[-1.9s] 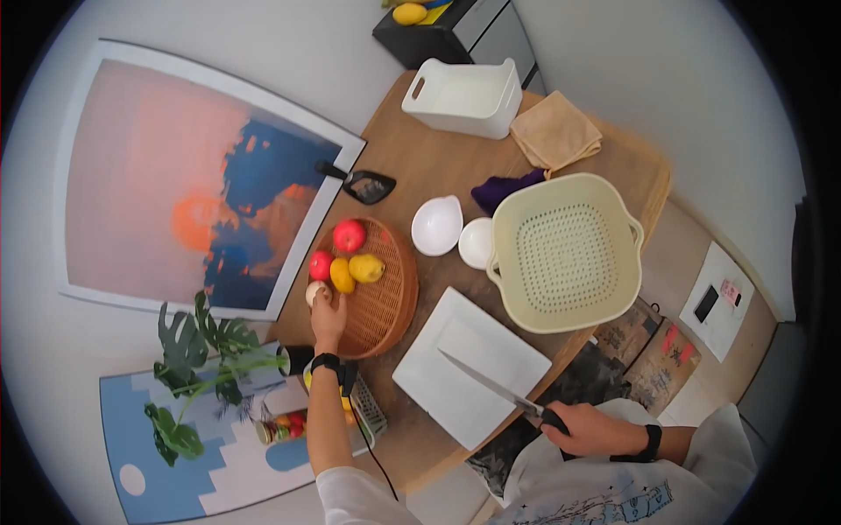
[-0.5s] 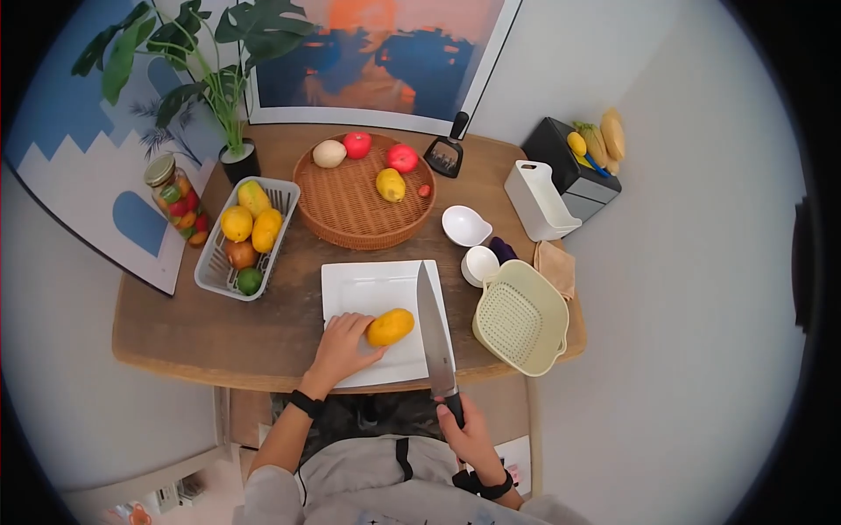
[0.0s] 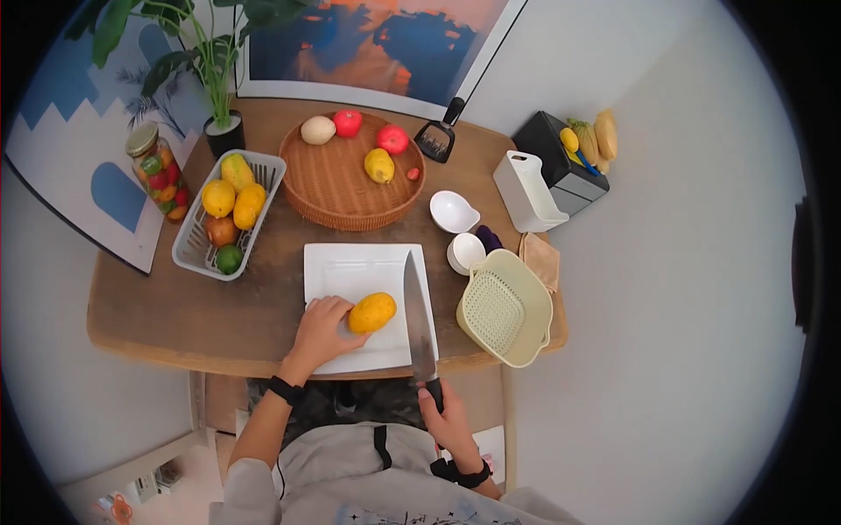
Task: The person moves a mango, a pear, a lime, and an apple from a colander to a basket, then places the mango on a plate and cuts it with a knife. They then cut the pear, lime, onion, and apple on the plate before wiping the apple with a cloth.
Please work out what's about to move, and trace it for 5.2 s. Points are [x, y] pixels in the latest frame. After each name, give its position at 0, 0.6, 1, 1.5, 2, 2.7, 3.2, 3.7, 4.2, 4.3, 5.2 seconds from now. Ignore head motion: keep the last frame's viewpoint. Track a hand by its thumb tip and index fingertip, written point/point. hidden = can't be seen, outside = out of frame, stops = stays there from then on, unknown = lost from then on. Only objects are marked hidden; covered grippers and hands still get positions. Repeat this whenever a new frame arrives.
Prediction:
kitchen knife with black handle: [422, 336] [412, 334] [405, 340] [402, 344] [401, 345] stops
right hand: [420, 391]/[419, 385] [409, 389]/[409, 383] [406, 392]/[406, 386] [407, 398]/[408, 391] [407, 399]/[410, 391] [409, 399]/[412, 391] [407, 399]/[411, 391] [407, 399]/[409, 393] stops

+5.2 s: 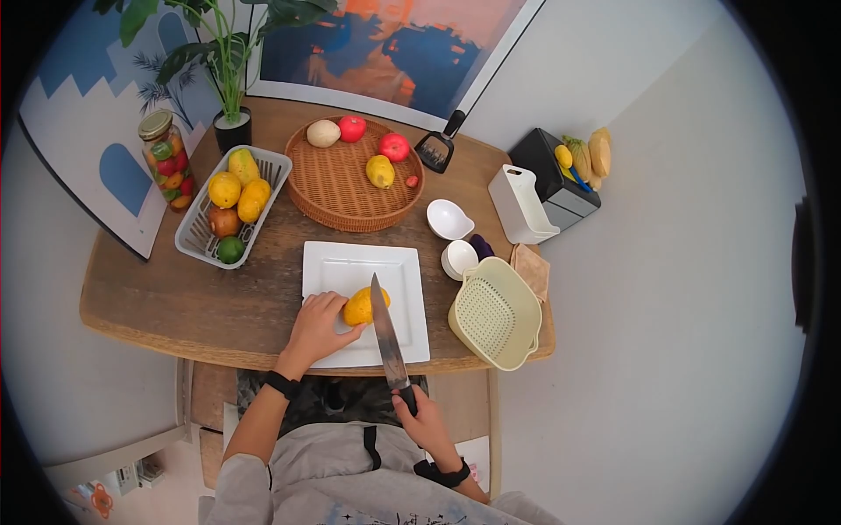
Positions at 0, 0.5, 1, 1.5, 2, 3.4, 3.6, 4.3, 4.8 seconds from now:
orange-yellow mango: [365, 306] [364, 305] [364, 306] [364, 305] [364, 304] [364, 304] [365, 305] [366, 310] [260, 245]
left hand: [361, 327]/[347, 309] [361, 327]/[347, 309] [361, 326]/[348, 306] [360, 325]/[348, 306] [360, 325]/[347, 306] [359, 324]/[346, 306] [359, 325]/[347, 306] [365, 328]/[356, 298] [281, 265]/[265, 230]

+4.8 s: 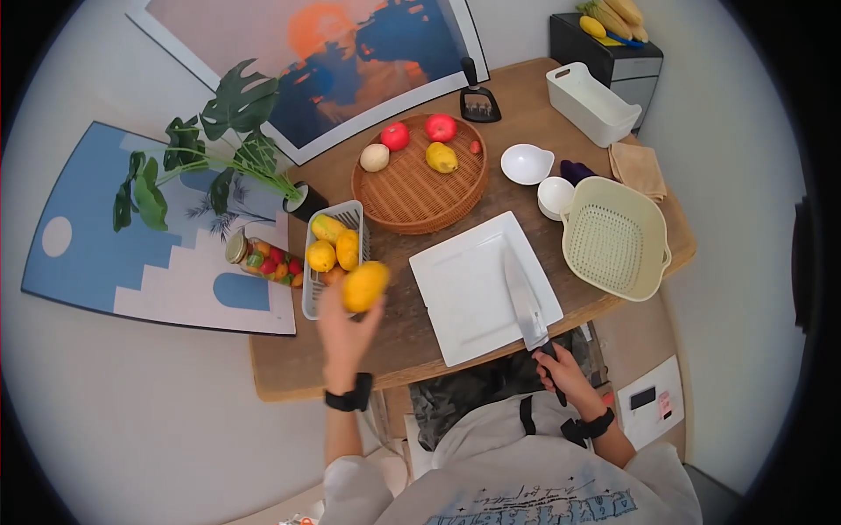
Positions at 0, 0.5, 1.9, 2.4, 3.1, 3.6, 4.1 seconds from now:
kitchen knife with black handle: [531, 318] [526, 319] [546, 300] [523, 300] [503, 309] stops
orange-yellow mango: [365, 286] [325, 298] stops
yellow pear: [442, 157] [442, 157] [464, 243] [465, 305] stops
left hand: [379, 300]/[351, 280] [344, 301]/[321, 277] [472, 259]/[463, 220] [477, 320]/[453, 291] [469, 317]/[443, 291] stops
right hand: [537, 355]/[536, 359] [535, 358]/[535, 361] [561, 348]/[562, 341] [537, 350]/[539, 340] [521, 350]/[526, 346] [518, 353]/[522, 346] [518, 357]/[523, 349]

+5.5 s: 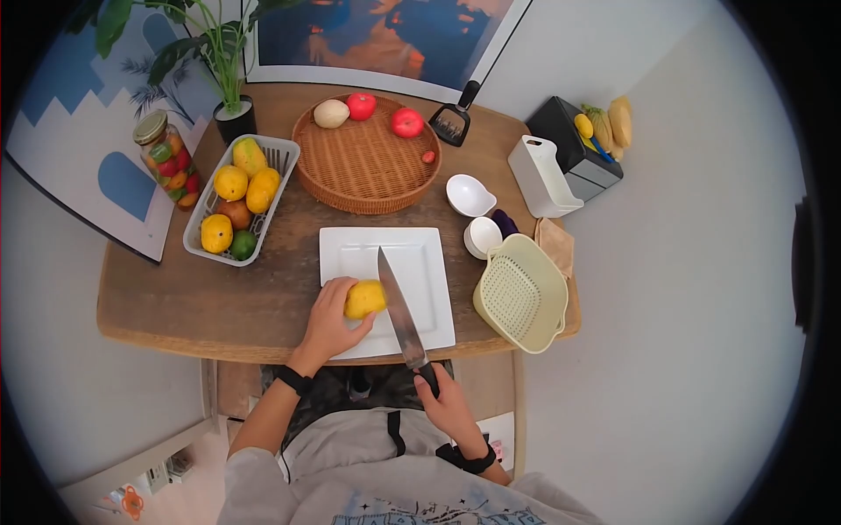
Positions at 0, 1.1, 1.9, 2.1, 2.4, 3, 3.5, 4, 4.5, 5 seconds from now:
kitchen knife with black handle: [407, 328] [419, 322] [411, 334] [408, 336] [408, 336] [402, 317] [420, 314] [441, 319] [425, 310] [415, 316]
yellow pear: [365, 299] [366, 300] [313, 262] [278, 207] [265, 150] stops
pale cream onion: [331, 113] [331, 113] [331, 113] [331, 113] [331, 113] [331, 113] [354, 113] [373, 290] [374, 297] [376, 298]
left hand: [369, 314]/[358, 283] [373, 315]/[358, 282] [326, 280]/[307, 242] [297, 225]/[277, 185] [276, 165]/[268, 132] [329, 126]/[337, 102] [349, 128]/[365, 98] [377, 310]/[368, 266] [377, 318]/[360, 276] [378, 320]/[365, 280]
right hand: [417, 377]/[418, 370] [422, 367]/[420, 364] [418, 380]/[419, 379] [419, 381]/[421, 379] [419, 385]/[424, 380] [425, 370]/[427, 359] [435, 369]/[438, 359] [447, 368]/[448, 358] [432, 363]/[435, 351] [429, 365]/[430, 358]

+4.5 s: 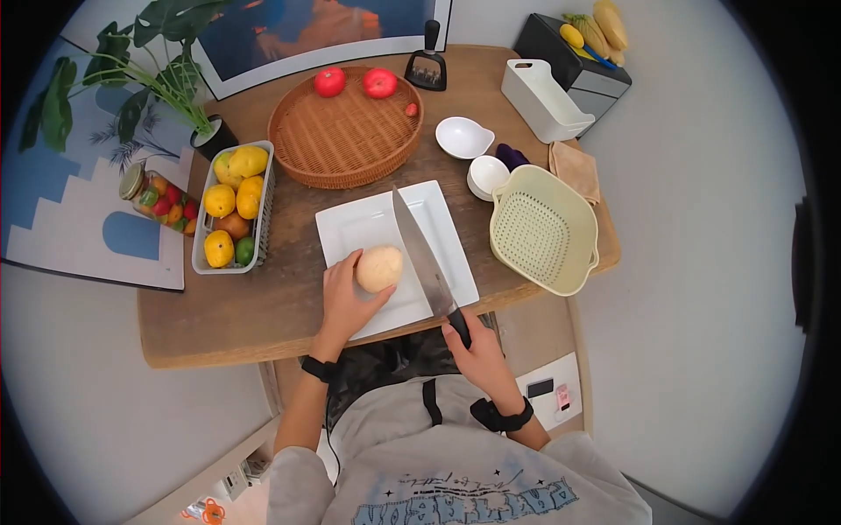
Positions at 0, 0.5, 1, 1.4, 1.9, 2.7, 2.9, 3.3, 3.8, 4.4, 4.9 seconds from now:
kitchen knife with black handle: [430, 272] [419, 280] [419, 287] [429, 291] [427, 299] [439, 282] [435, 287] [448, 273] [462, 276] [438, 285] [426, 290]
pale cream onion: [378, 269] [379, 270] [378, 273] [362, 270] [239, 216] hidden hidden hidden hidden [239, 216] [239, 216]
larger red apple: [378, 83] [378, 83] [378, 83] [378, 83] [378, 83] [378, 83] [378, 83] [379, 84] [377, 105] [389, 276] [387, 277]
left hand: [388, 290]/[359, 251] [388, 292]/[364, 255] [389, 293]/[365, 255] [370, 291]/[341, 255] [249, 237]/[216, 209] [325, 139]/[318, 117] [354, 96]/[344, 84] [385, 97]/[384, 67] [390, 122]/[385, 84] [401, 296]/[373, 255] [399, 296]/[371, 258]
right hand: [447, 328]/[451, 314] [443, 331]/[446, 322] [442, 340]/[444, 324] [450, 344]/[454, 337] [450, 352]/[455, 347] [460, 335]/[464, 330] [462, 338]/[464, 330] [475, 329]/[472, 315] [484, 334]/[485, 321] [457, 340]/[461, 333] [443, 345]/[449, 336]

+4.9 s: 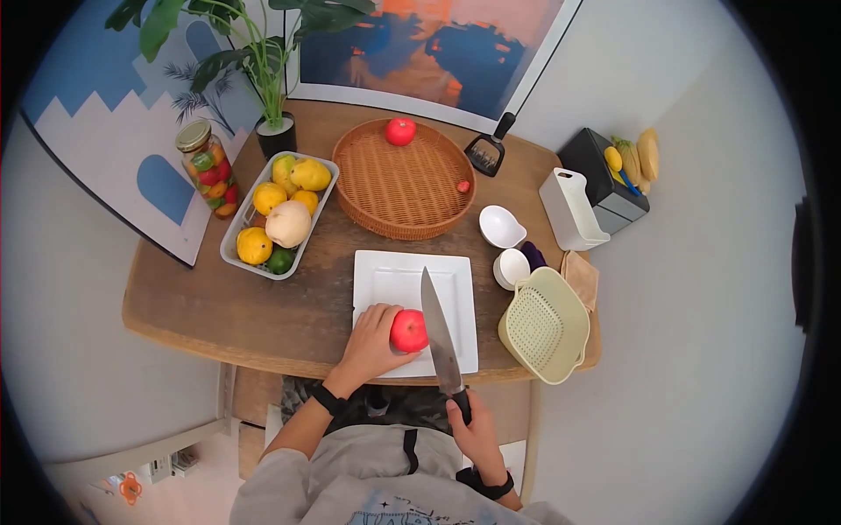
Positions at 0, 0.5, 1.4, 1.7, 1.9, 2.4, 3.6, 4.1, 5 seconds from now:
kitchen knife with black handle: [444, 352] [443, 355] [444, 355] [445, 356] [446, 355] [453, 362] [451, 361] [466, 348] [477, 329]
larger red apple: [410, 331] [410, 332] [410, 330] [409, 330] [410, 330] [303, 218] [296, 171] [292, 177] [292, 177]
smaller red apple: [399, 131] [399, 131] [399, 131] [399, 131] [399, 131] [399, 131] [399, 131] [399, 131] [442, 157]
left hand: [417, 350]/[403, 310] [416, 351]/[403, 311] [415, 351]/[402, 312] [414, 351]/[401, 312] [414, 352]/[402, 311] [324, 248]/[294, 197] [330, 165]/[318, 126] [396, 159]/[392, 151] [445, 176]/[437, 138]
right hand: [448, 402]/[452, 395] [446, 404]/[449, 397] [450, 404]/[455, 401] [451, 405]/[455, 404] [452, 404]/[456, 404] [456, 410]/[458, 405] [455, 411]/[458, 406] [480, 401]/[479, 394] [488, 376]/[486, 375]

